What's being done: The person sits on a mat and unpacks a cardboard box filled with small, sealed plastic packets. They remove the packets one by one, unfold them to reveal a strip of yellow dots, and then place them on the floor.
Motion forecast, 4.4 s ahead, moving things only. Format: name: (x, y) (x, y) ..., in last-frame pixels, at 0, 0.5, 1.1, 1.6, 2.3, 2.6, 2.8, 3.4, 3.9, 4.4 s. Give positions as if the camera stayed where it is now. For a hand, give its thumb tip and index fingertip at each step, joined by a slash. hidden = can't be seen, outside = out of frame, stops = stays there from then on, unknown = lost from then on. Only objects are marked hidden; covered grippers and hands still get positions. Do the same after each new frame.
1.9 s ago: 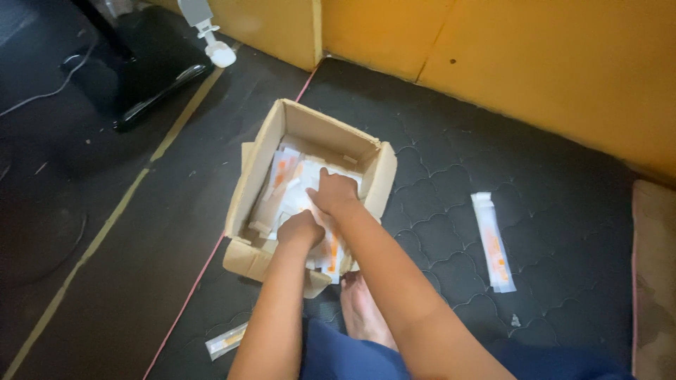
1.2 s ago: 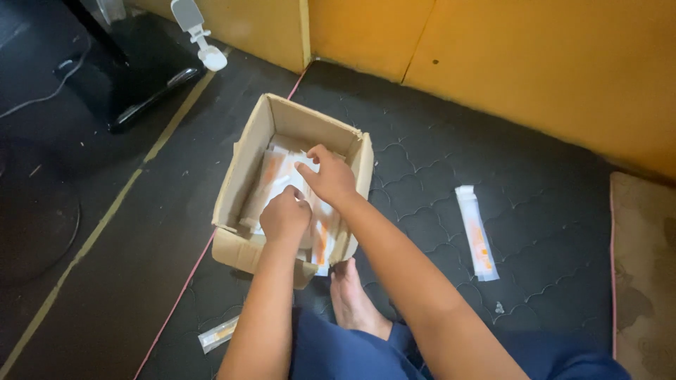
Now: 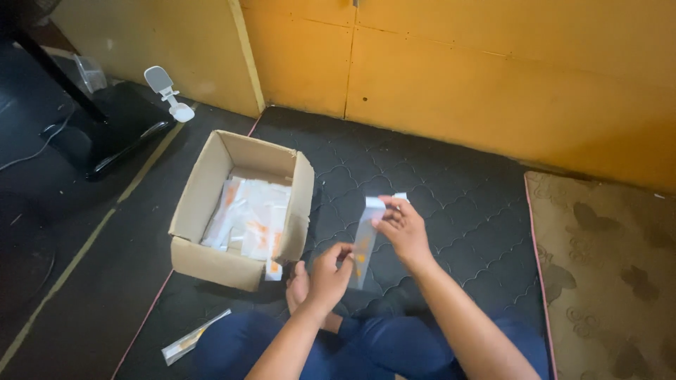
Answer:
translucent plastic packet with orange-yellow print: (365, 242) (381, 247) (377, 247) (372, 251) (374, 249) (376, 247) (377, 245) (375, 238) stops
left hand: (352, 255)/(357, 249) (366, 265)/(369, 268) (380, 257)/(382, 247) (374, 243)/(380, 242) (377, 250)/(382, 252) (380, 256)/(383, 256) (381, 263)/(383, 261) (374, 265)/(380, 265) stops
right hand: (374, 223)/(381, 197) (393, 231)/(399, 209) (384, 222)/(391, 201) (377, 227)/(383, 205) (380, 221)/(388, 202) (384, 220)/(392, 199) (386, 219)/(394, 198) (386, 215)/(392, 197) (376, 244)/(369, 207) (374, 237)/(371, 210)

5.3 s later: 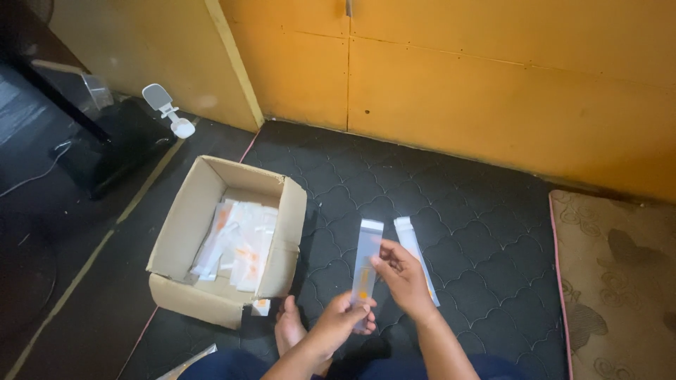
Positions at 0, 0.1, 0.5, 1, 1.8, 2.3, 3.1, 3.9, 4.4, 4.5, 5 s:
translucent plastic packet with orange-yellow print: (365, 273) (368, 276) (370, 278) (371, 279) (374, 278) (379, 265) (371, 280) (380, 287) (385, 284) (385, 284) (366, 268)
left hand: (367, 306)/(375, 304) (369, 307)/(376, 306) (373, 309)/(378, 307) (376, 308)/(382, 307) (376, 316)/(381, 309) (358, 296)/(354, 285) (334, 285)/(330, 272) (332, 278)/(343, 271) (335, 279)/(345, 272) (335, 279)/(345, 271) (317, 267)/(325, 263)
right hand: (373, 259)/(369, 243) (375, 256)/(373, 251) (384, 249)/(375, 249) (387, 250)/(379, 243) (394, 246)/(389, 246) (421, 249)/(417, 246) (405, 288)/(400, 268) (362, 285)/(359, 261) (369, 278)/(360, 263) (370, 279)/(362, 263) (401, 275)/(397, 260)

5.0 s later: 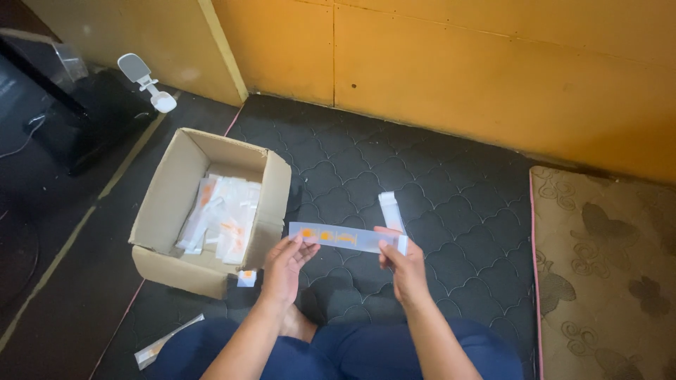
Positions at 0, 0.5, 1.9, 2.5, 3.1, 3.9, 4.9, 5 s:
translucent plastic packet with orange-yellow print: (348, 237) (340, 233) (332, 245) (348, 236) (354, 236) (377, 263) (364, 247) (359, 243)
left hand: (299, 237)/(307, 233) (293, 234)/(302, 233) (320, 248)/(336, 249) (300, 235)/(302, 229) (302, 238)/(304, 228) (330, 257)/(333, 251) (314, 243)/(317, 239) (308, 240)/(311, 235)
right hand: (380, 244)/(378, 230) (387, 241)/(383, 230) (376, 249)/(377, 249) (394, 240)/(393, 236) (377, 248)/(381, 259) (340, 262)/(336, 245) (368, 246)/(360, 234) (372, 243)/(364, 232)

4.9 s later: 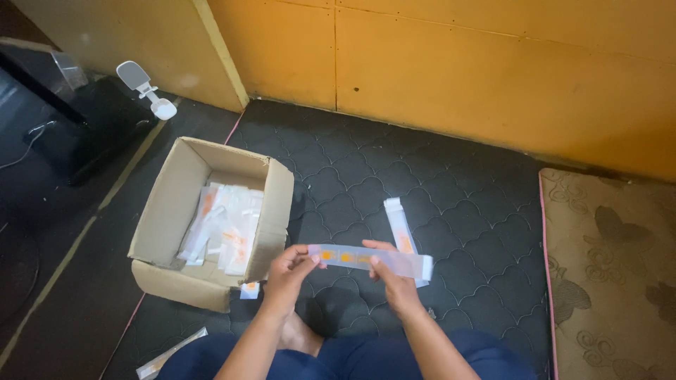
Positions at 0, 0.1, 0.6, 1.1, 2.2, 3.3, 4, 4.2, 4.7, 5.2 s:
translucent plastic packet with orange-yellow print: (371, 260) (365, 255) (350, 247) (347, 244) (358, 244) (361, 245) (373, 259) (380, 264) (382, 268) (385, 269)
left hand: (318, 257)/(321, 251) (312, 254)/(315, 248) (296, 248)/(299, 242) (295, 244)/(297, 237) (304, 252)/(309, 242) (309, 254)/(310, 246) (321, 264)/(319, 258) (326, 267)/(322, 262) (328, 268)/(324, 264) (331, 270)/(327, 266)
right hand: (374, 258)/(365, 245) (379, 255)/(370, 243) (390, 251)/(388, 237) (402, 246)/(398, 241) (420, 242)/(411, 239) (403, 253)/(400, 232) (362, 267)/(358, 245) (358, 270)/(354, 248) stops

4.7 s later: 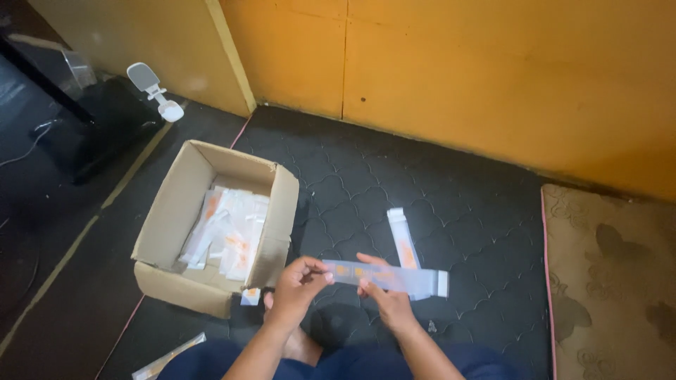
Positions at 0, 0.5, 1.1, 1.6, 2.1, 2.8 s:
translucent plastic packet with orange-yellow print: (386, 278) (388, 279) (384, 277) (380, 271) (377, 271) (361, 262)
left hand: (331, 276)/(328, 271) (335, 278)/(330, 274) (334, 277)/(328, 273) (327, 270)/(321, 267) (323, 268)/(316, 267) (308, 260)/(300, 254)
right hand: (361, 280)/(358, 258) (358, 279)/(355, 258) (358, 280)/(355, 261) (373, 272)/(370, 257) (380, 276)/(377, 258) (394, 270)/(388, 252)

